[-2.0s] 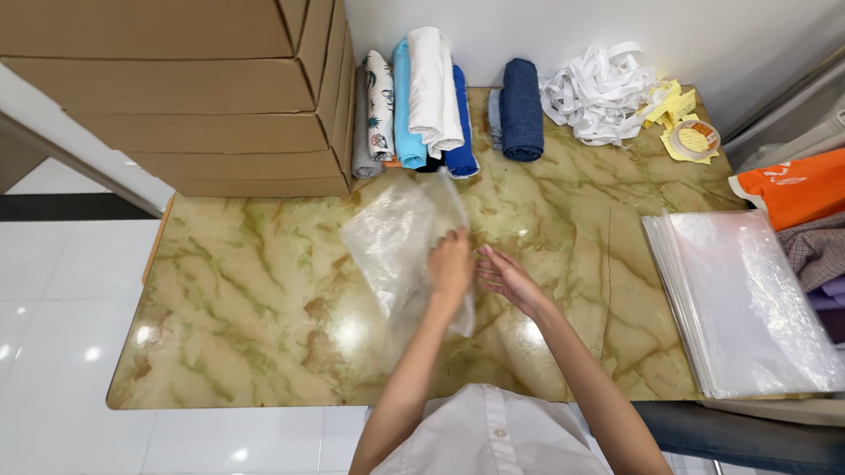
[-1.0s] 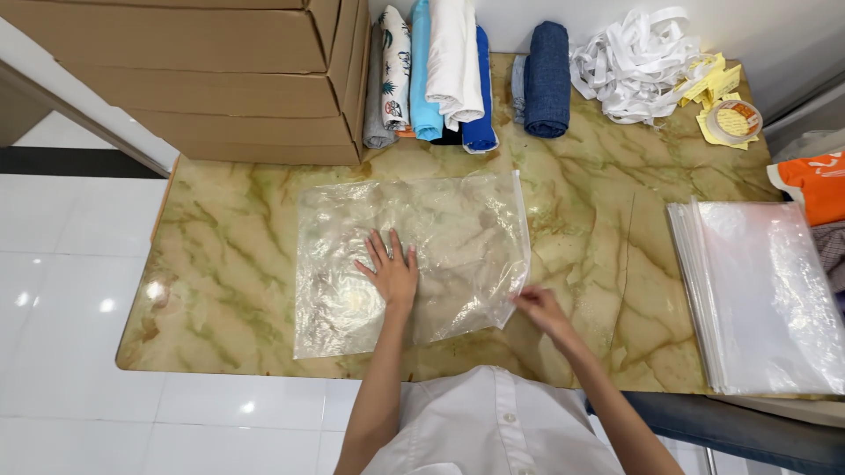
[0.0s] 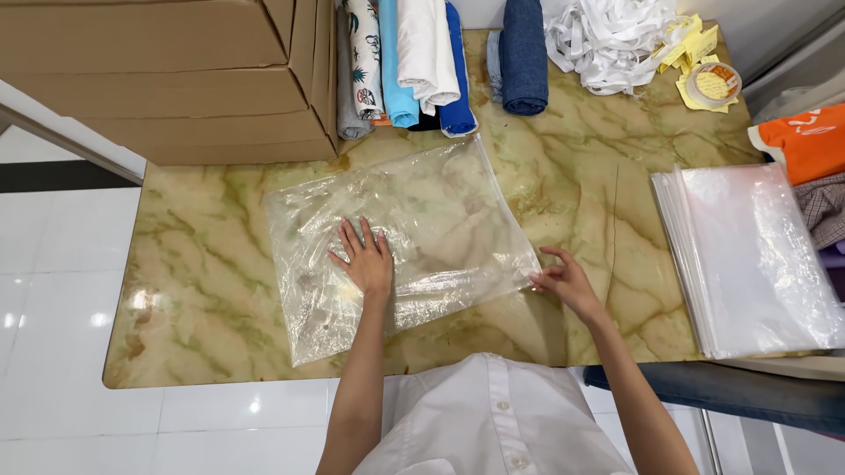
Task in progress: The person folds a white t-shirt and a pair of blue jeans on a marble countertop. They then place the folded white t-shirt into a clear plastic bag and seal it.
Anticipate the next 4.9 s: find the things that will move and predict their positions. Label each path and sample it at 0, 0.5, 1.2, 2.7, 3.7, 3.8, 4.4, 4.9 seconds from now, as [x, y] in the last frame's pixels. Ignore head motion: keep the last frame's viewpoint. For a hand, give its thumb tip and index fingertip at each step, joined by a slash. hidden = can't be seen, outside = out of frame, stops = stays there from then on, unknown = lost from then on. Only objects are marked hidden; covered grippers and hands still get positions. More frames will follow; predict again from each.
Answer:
rolled white t-shirt: [417, 36] [417, 36] [413, 13] [567, 183] [541, 217] [554, 218] [570, 210] [562, 223]
left hand: [381, 232]/[363, 219] [387, 233]/[368, 219] [430, 77]/[388, 70] [515, 172]/[518, 180] [557, 179]/[528, 192] [525, 174]/[513, 192] [511, 215]/[493, 203] [495, 215]/[492, 223]
right hand: [534, 279]/[542, 249] [508, 223]/[513, 211] [522, 190]/[524, 173] [540, 177]/[530, 176] [544, 208]/[515, 224] [558, 201]/[529, 220] [567, 191]/[548, 212] [554, 197]/[539, 223]

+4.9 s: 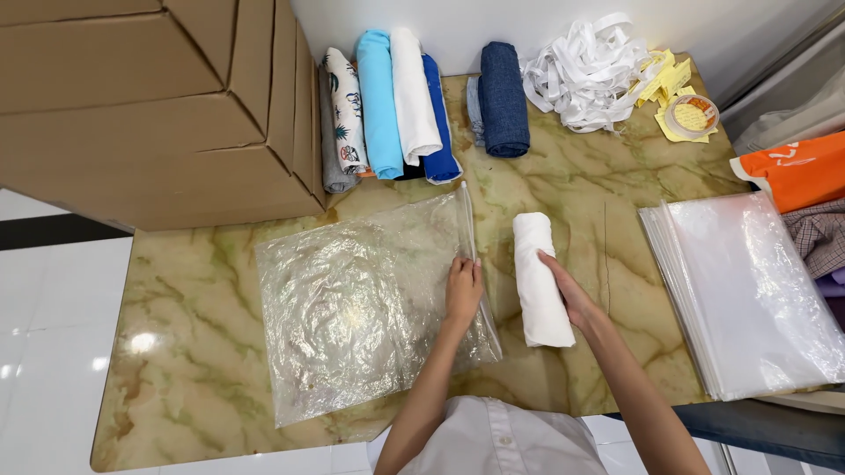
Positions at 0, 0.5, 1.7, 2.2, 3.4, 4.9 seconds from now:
clear plastic zip bag: [379, 301] [402, 305] [393, 307] [390, 305] [390, 302] [385, 300]
rolled white t-shirt: [541, 280] [541, 292] [487, 287] [447, 282] [376, 295] [298, 295]
left hand: [479, 262]/[478, 269] [509, 269]/[507, 283] [499, 283]/[499, 292] [501, 271]/[499, 287] [434, 280]/[428, 265] [367, 274]/[341, 259]
right hand: [533, 248]/[523, 269] [532, 259]/[520, 277] [474, 270]/[482, 268] [467, 266]/[463, 259] [472, 279]/[501, 268] [487, 280]/[496, 288]

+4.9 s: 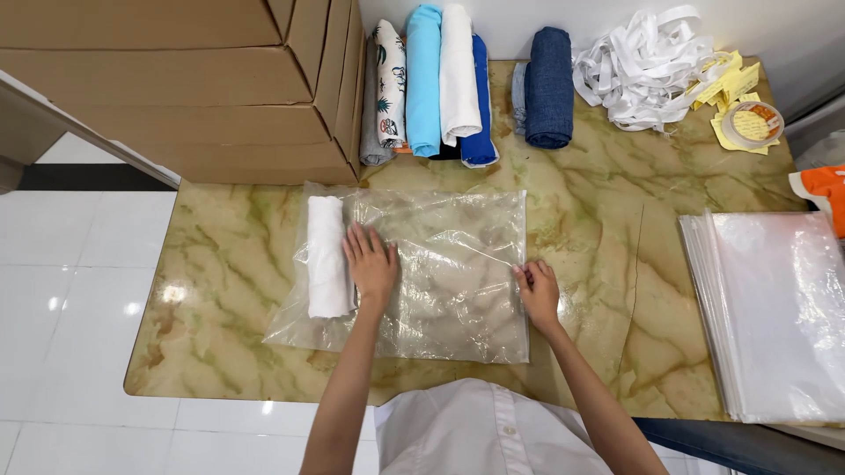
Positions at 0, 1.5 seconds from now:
left hand: [395, 245]/[372, 228] [510, 200]/[511, 185]
right hand: [515, 266]/[523, 276] [520, 244]/[522, 236]

